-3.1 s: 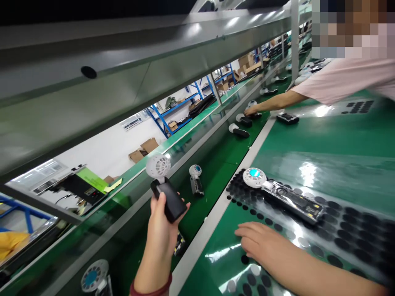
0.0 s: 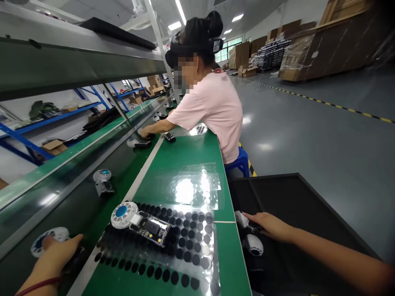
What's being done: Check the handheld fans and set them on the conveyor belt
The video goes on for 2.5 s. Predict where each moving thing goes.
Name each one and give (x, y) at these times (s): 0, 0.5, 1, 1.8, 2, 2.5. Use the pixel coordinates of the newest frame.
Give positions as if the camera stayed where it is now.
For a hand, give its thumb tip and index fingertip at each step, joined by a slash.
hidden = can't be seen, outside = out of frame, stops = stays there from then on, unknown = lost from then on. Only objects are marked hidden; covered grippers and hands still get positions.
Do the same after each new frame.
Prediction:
white and black handheld fan: hidden (57, 292) outside outside outside outside

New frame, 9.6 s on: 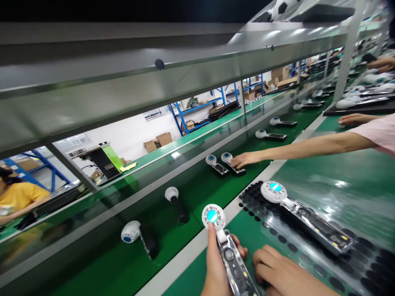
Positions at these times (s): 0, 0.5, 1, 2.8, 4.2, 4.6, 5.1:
white and black handheld fan: (238, 188) (228, 247) (226, 242) (188, 228) (164, 215) stops
white and black handheld fan: (141, 238) (141, 238) (141, 238) (141, 238) (208, 190) (201, 228) (263, 248)
right hand: (275, 289)/(257, 290) (247, 248)/(248, 256) (244, 255)/(240, 263) (251, 262)/(240, 257) unknown

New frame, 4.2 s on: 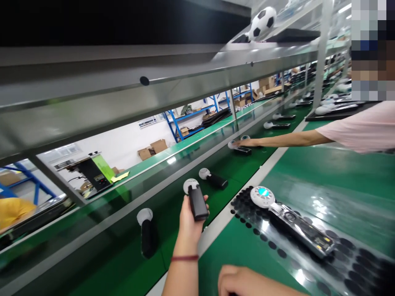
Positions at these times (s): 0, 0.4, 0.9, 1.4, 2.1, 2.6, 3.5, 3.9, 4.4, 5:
white and black handheld fan: (196, 200) (183, 241) (236, 261) (233, 268) (233, 266) (228, 266) (226, 266) (227, 266) (227, 267) (218, 263)
left hand: (190, 194)/(198, 193) (174, 232)/(188, 228) (259, 285)/(234, 254) outside/(218, 257) outside/(219, 258) (252, 290)/(220, 260) (248, 287)/(220, 260) (250, 288)/(220, 259) (254, 288)/(218, 259) (220, 273)/(210, 253)

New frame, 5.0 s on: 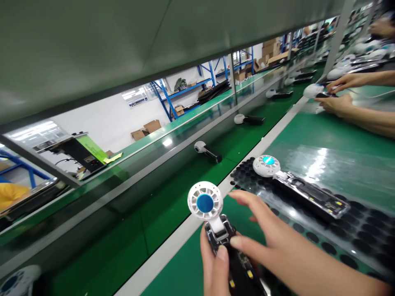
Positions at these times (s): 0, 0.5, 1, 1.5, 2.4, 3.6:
white and black handheld fan: (220, 234) (219, 238) (177, 193) (149, 205) stops
white and black handheld fan: (299, 185) (299, 185) (288, 183) (209, 264) (226, 276) (222, 268)
left hand: (220, 243)/(208, 223) (223, 242)/(215, 228) (178, 190)/(172, 186) (188, 224)/(221, 237) (213, 248)/(206, 236) (213, 251)/(206, 239)
right hand: (241, 225)/(232, 192) (305, 186)/(302, 170) (299, 200)/(291, 175) (264, 270)/(245, 255) (245, 270)/(249, 283) (237, 274)/(234, 288)

